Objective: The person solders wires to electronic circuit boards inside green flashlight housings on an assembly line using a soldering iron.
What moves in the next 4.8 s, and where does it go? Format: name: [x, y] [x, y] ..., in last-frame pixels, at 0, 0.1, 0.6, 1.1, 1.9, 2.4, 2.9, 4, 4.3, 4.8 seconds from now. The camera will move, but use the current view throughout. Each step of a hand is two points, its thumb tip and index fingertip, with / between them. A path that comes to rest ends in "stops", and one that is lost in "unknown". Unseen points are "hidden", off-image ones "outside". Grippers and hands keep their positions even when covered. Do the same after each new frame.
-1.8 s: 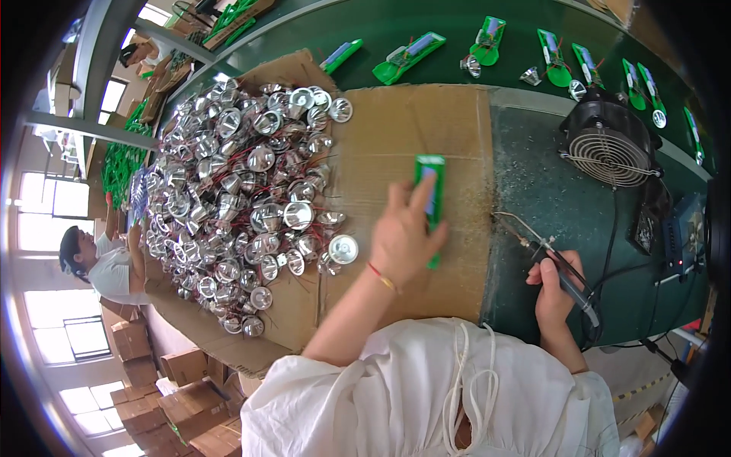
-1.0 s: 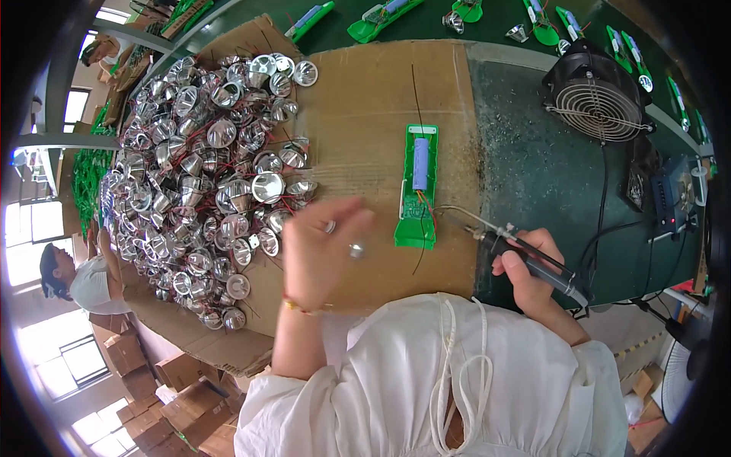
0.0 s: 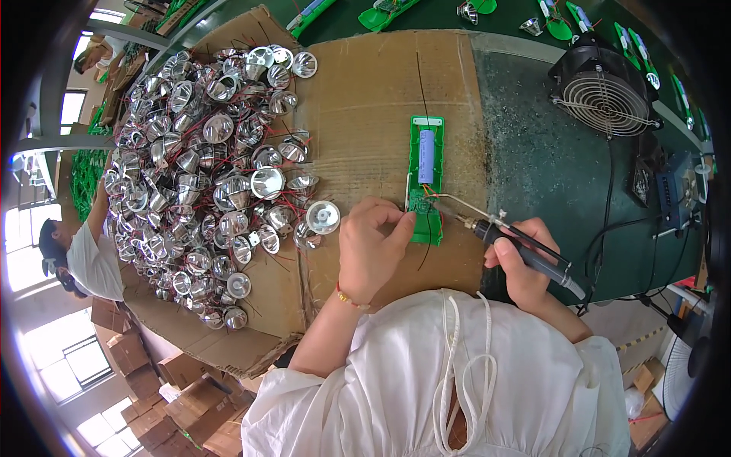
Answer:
soldering iron with solder feeder: [521, 251] [526, 254] [522, 259] [523, 259] [537, 255] [555, 243] [549, 241] [549, 245] [536, 226] [544, 224]
green flashlight housing with battery: [426, 179] [426, 179] [426, 179] [426, 179] [426, 179] [470, 102] outside stops
silver reflector with wires: hidden hidden [411, 260] [416, 260] [418, 259] [465, 175] [485, 15] stops
silver reflector with wires: hidden hidden hidden hidden hidden hidden hidden [405, 216] [426, 214] [432, 212]
left hand: [408, 216]/[402, 217] [410, 215]/[403, 217] [420, 221]/[411, 223] [423, 225]/[412, 224] [425, 222]/[413, 222] [432, 141]/[426, 149] [390, 20]/[383, 24] [397, 180]/[395, 179] [430, 170]/[422, 177] [430, 169]/[421, 176]
right hand: [497, 240]/[504, 235] [504, 242]/[510, 234] [499, 252]/[508, 245] [498, 247]/[506, 243] [515, 243]/[522, 235] [534, 223]/[539, 221] [523, 223]/[529, 219] [527, 226]/[534, 221] [508, 207]/[515, 204] [517, 201]/[522, 200]

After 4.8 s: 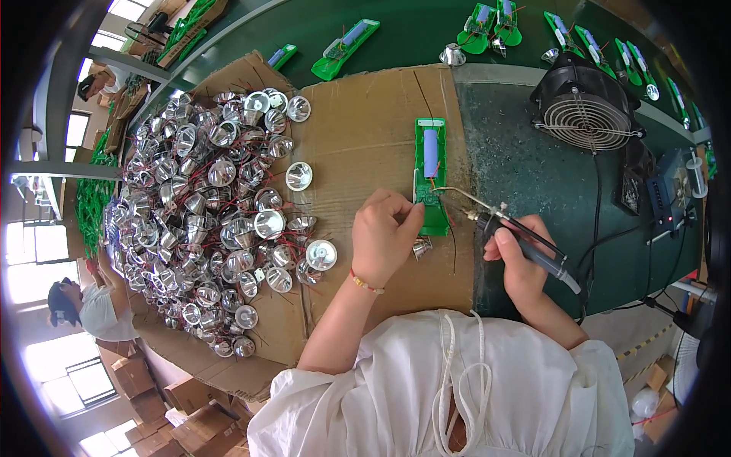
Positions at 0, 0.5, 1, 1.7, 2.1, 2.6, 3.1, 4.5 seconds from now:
soldering iron with solder feeder: [528, 248] [542, 262] [533, 263] [537, 257] [545, 254] [536, 248] [545, 243] [533, 258]
green flashlight housing with battery: [345, 48] [345, 48] [345, 48] [345, 48] [345, 48] [376, 35] [410, 193] [410, 193]
silver reflector with wires: [421, 246] [421, 249] [425, 252] [424, 251] [435, 55] stops
left hand: [417, 205]/[410, 212] [385, 229]/[383, 216] [424, 220]/[420, 217] [422, 218]/[417, 219] [408, 213]/[402, 214] [367, 53]/[342, 40] [388, 210]/[347, 183] [321, 268]/[301, 260]
right hand: [500, 229]/[505, 227] [517, 242]/[522, 237] [504, 245]/[510, 240] [510, 238]/[516, 236] [523, 235]/[526, 232] [514, 231]/[520, 229] [519, 224]/[524, 222] [513, 243]/[518, 237]

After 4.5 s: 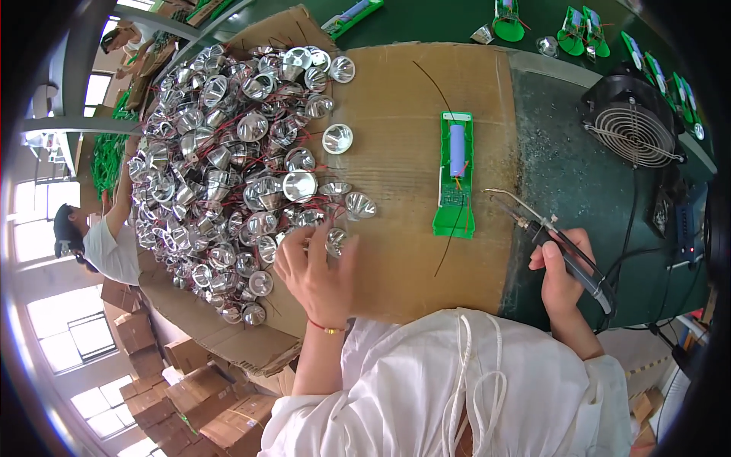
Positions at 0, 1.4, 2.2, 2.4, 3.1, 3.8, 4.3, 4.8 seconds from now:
soldering iron with solder feeder: [568, 260] [550, 266] [554, 267] [551, 265] [550, 256] [576, 250] [568, 254] [577, 249]
green flashlight housing with battery: [456, 175] [456, 175] [456, 175] [456, 175] [456, 175] [468, 157] [513, 10] [513, 10]
green flashlight housing with battery: [352, 16] [352, 16] [352, 16] [352, 16] [352, 16] [352, 16] [390, 10] [460, 168]
silver reflector with wires: [336, 241] [435, 247] hidden hidden [440, 246] [461, 238] [500, 33] [500, 33]
left hand: [349, 239]/[329, 228] [435, 217]/[428, 220] [438, 217]/[431, 220] [439, 214]/[431, 219] [438, 215]/[430, 221] [442, 201]/[434, 209] [379, 30]/[356, 15] [444, 176]/[405, 145]
right hand: [550, 241]/[555, 236] [525, 253]/[533, 246] [530, 249]/[538, 243] [528, 246]/[535, 242] [522, 237]/[528, 234] [560, 228]/[562, 227] [547, 230]/[552, 231] [557, 221]/[560, 221]

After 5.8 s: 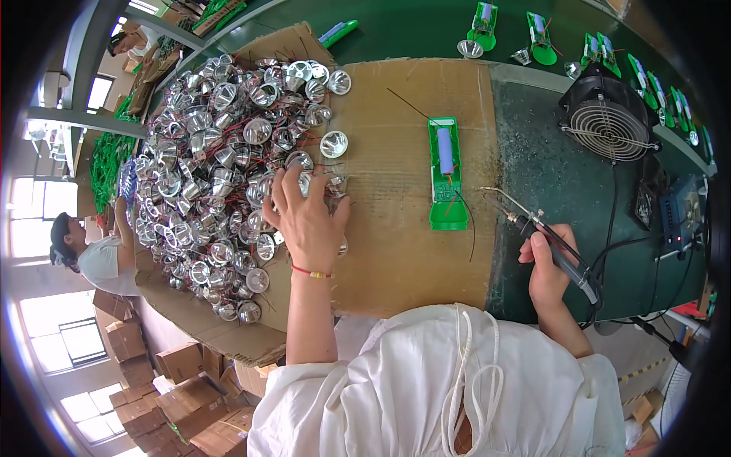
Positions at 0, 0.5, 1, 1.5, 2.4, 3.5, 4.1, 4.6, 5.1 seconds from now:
soldering iron with solder feeder: [559, 255] [555, 254] [542, 259] [534, 256] [541, 253] [542, 252] [545, 255] [554, 251] [563, 250]
green flashlight housing with battery: [447, 174] [447, 174] [447, 174] [447, 174] [447, 174] [447, 174] [447, 174] [446, 170] [468, 70]
silver reflector with wires: hidden [297, 184] [421, 243] [425, 242] [432, 240] [431, 239] [433, 239] [432, 237] [452, 120]
left hand: [342, 201]/[323, 173] [311, 188]/[307, 181] [424, 216]/[422, 217] [437, 210]/[432, 213] [437, 207]/[431, 210] [438, 201]/[429, 209] [443, 205]/[436, 208] [439, 204]/[431, 207] [447, 101]/[436, 107]
right hand: [536, 231]/[539, 231] [530, 232]/[534, 230] [517, 242]/[524, 237] [506, 240]/[515, 236] [514, 236]/[520, 232] [515, 234]/[520, 231] [520, 236]/[526, 233] [536, 232]/[537, 228] [539, 225]/[543, 224]

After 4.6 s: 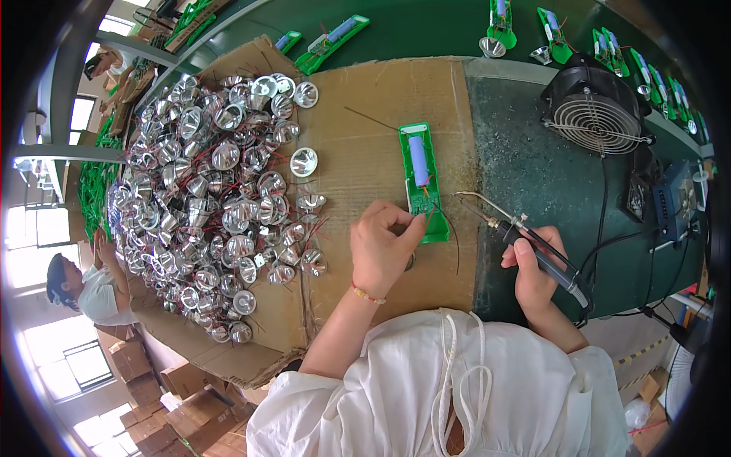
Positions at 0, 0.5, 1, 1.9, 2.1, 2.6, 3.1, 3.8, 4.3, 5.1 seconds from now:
soldering iron with solder feeder: [543, 258] [552, 255] [542, 253] [552, 256] [549, 258] [543, 270] [520, 282] [528, 280] [525, 283] [532, 281]
green flashlight housing with battery: [423, 183] [443, 71] [460, 29] stops
green flashlight housing with battery: [333, 43] [333, 43] [356, 34] [423, 208] stops
silver reflector with wires: [408, 260] [430, 127] [424, 52] stops
silver reflector with wires: hidden hidden hidden hidden [310, 279] [328, 281] [388, 268] [406, 284] [402, 289] hidden
left hand: [419, 216]/[411, 219] [423, 105]/[412, 111] [346, 62]/[339, 38] [338, 233]/[326, 221] [320, 251]/[310, 256] [329, 250]/[326, 246] [410, 248]/[404, 252] [415, 245]/[407, 251] [415, 247]/[410, 243] [421, 243]/[414, 246]
right hand: [522, 240]/[524, 235] [526, 231]/[531, 229] [515, 230]/[522, 229] [526, 232]/[531, 228] [525, 235]/[530, 231] [518, 250]/[523, 245] [491, 273]/[501, 266] [499, 265]/[505, 261] [500, 268]/[507, 263] [508, 265]/[515, 259]

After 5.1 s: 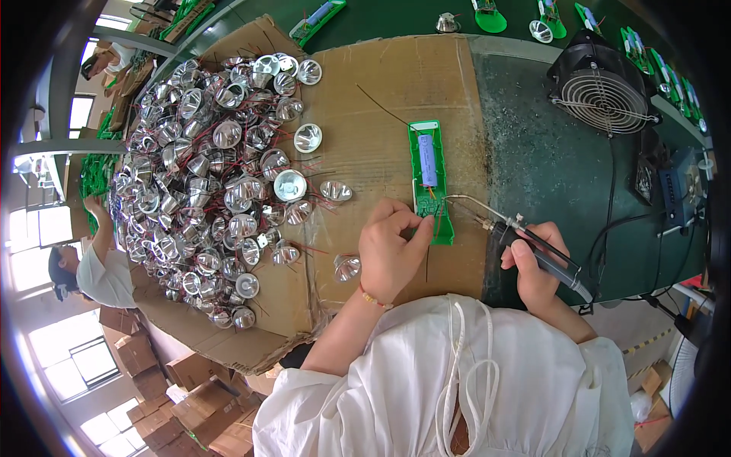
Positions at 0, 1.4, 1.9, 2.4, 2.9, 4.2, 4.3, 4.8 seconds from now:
soldering iron with solder feeder: [541, 257] [544, 236] [556, 240] [521, 254] [508, 236] [520, 246] [519, 246] [525, 241]
green flashlight housing with battery: [318, 21] [368, 74] [413, 167] stops
silver reflector with wires: [347, 267] [347, 267] [354, 265] hidden hidden [390, 225] stops
left hand: [427, 220]/[419, 223] [367, 83]/[353, 42] [361, 252]/[353, 231] [397, 216]/[393, 219] [406, 204]/[400, 211] [410, 212]/[407, 212] stops
right hand: [516, 240]/[523, 234] [517, 215]/[524, 214] [526, 216]/[530, 216] [493, 243]/[502, 235] [478, 222]/[486, 219] [490, 231]/[498, 227] [488, 230]/[497, 227] [498, 226]/[504, 223]

